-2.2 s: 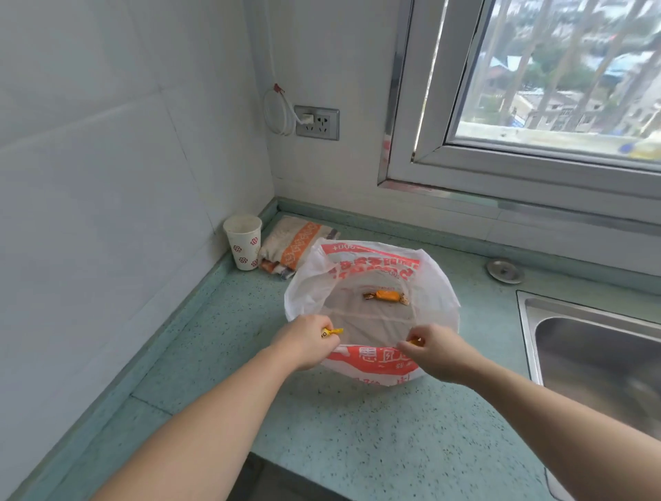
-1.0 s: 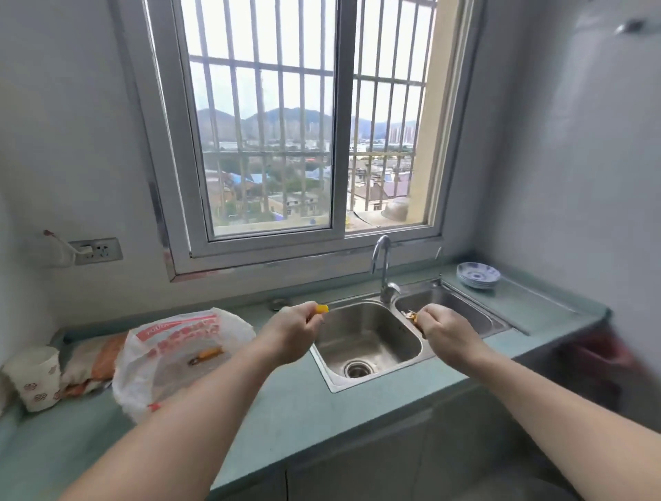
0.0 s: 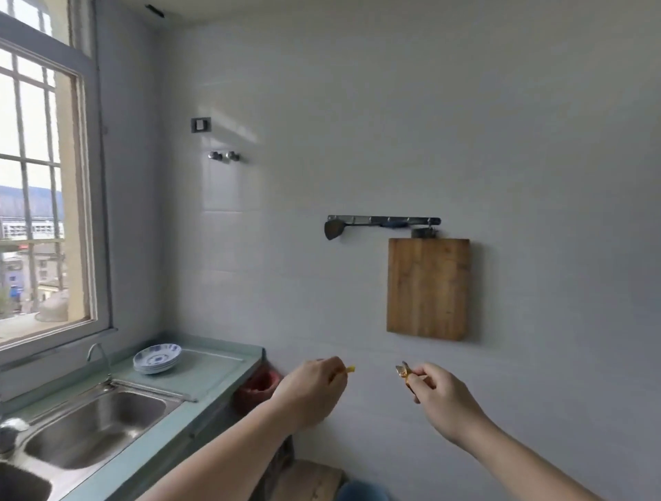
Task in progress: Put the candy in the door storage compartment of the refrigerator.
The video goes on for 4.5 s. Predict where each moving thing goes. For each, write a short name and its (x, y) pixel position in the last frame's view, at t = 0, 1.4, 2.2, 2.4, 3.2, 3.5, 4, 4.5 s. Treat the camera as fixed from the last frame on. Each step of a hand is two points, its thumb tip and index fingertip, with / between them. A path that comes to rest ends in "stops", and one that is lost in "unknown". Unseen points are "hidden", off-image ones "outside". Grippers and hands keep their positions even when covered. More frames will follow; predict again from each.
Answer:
yellow wrapped candy: (347, 370) outside outside hidden hidden hidden hidden hidden
orange-gold wrapped candy: (405, 375) outside outside outside hidden hidden hidden hidden
left hand: (340, 368)/(343, 376) outside outside unknown
right hand: (409, 374)/(408, 390) outside outside unknown

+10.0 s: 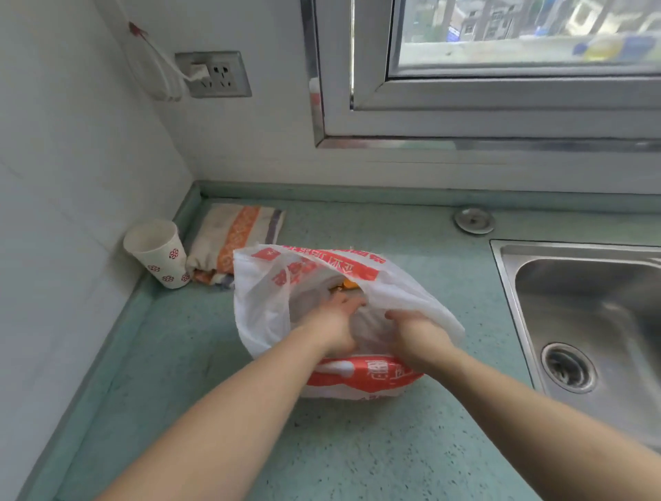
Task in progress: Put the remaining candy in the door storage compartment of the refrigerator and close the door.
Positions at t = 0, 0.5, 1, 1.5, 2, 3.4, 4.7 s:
orange-gold wrapped candy: (348, 285) (364, 288) (380, 292) (365, 285) (346, 263) hidden hidden
yellow wrapped candy: hidden (419, 294) (411, 291) (408, 281) (395, 259) hidden hidden
left hand: (356, 341)/(365, 300) (365, 302)/(376, 273) (374, 292)/(375, 281) (365, 291)/(366, 267) (342, 270)/(347, 265) unknown
right hand: (389, 321)/(384, 307) (416, 305)/(420, 293) (401, 284)/(410, 289) (398, 288)/(405, 290) (390, 263)/(391, 273) unknown

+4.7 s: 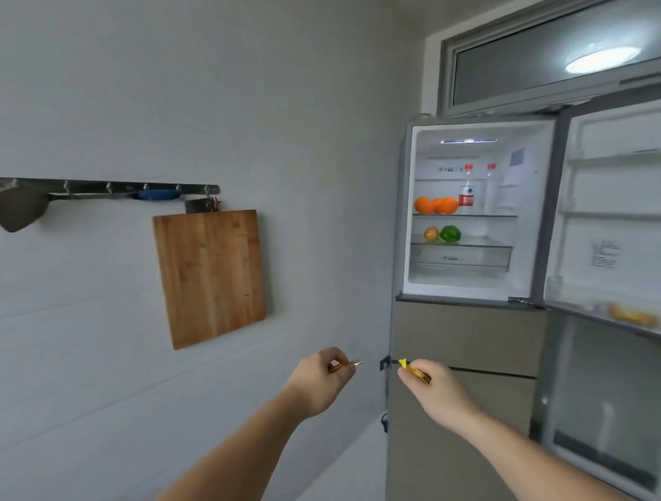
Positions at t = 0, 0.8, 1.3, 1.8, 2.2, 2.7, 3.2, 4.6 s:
orange-gold wrapped candy: (339, 365) (449, 297) (477, 285) (556, 280) (623, 275) (660, 284) outside (657, 313)
yellow wrapped candy: (414, 371) (522, 313) (548, 302) (608, 304) outside outside outside outside
left hand: (352, 365)/(348, 373) (459, 298)/(454, 308) (486, 287)/(483, 293) (564, 283)/(563, 287) (631, 283)/(639, 280) outside outside outside
right hand: (400, 369)/(423, 386) (507, 305)/(517, 324) (536, 294)/(538, 308) (604, 298)/(600, 309) outside outside outside outside

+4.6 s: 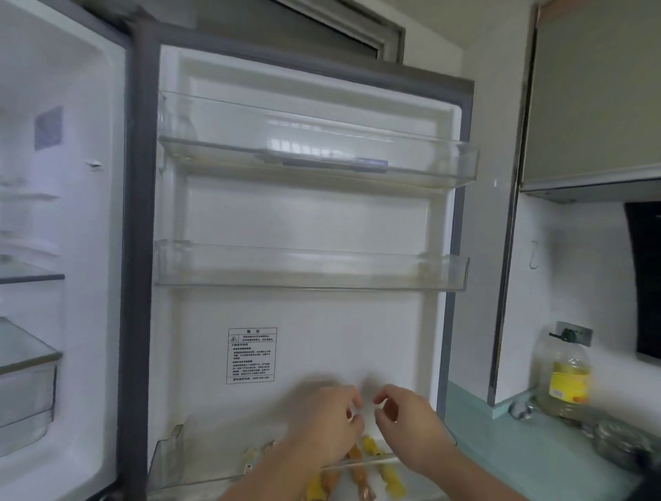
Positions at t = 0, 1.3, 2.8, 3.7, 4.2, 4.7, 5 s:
refrigerator door: (305, 279) (305, 279) (345, 294) outside outside outside outside
left hand: (361, 408)/(364, 397) (453, 419)/(445, 407) outside unknown
right hand: (377, 407)/(371, 406) (507, 393)/(490, 378) (625, 473)/(558, 428) unknown

